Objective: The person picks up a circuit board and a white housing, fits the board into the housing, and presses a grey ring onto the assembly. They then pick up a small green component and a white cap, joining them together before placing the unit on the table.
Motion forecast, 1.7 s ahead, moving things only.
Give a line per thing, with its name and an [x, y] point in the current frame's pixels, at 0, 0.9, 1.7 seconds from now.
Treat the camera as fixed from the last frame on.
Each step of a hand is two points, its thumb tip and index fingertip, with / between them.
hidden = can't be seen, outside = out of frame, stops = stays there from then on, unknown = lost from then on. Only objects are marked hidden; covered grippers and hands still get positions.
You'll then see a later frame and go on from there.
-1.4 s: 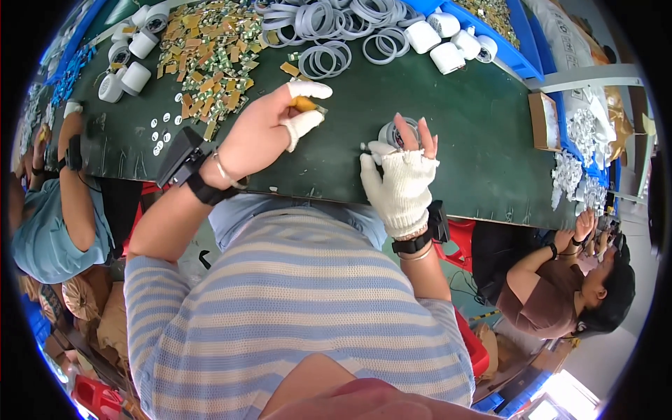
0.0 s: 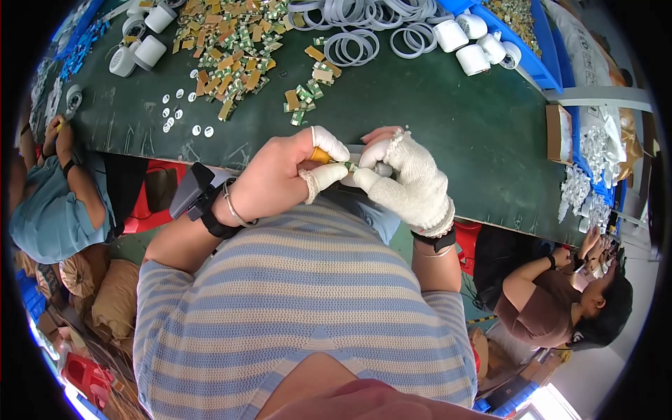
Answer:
round white housing: [374, 168] [373, 174] [360, 159]
left hand: [339, 170]/[340, 156] [342, 182]/[349, 172] [340, 171]/[342, 158]
right hand: [363, 177]/[370, 171] [360, 190]/[367, 180] [353, 179]/[355, 165]

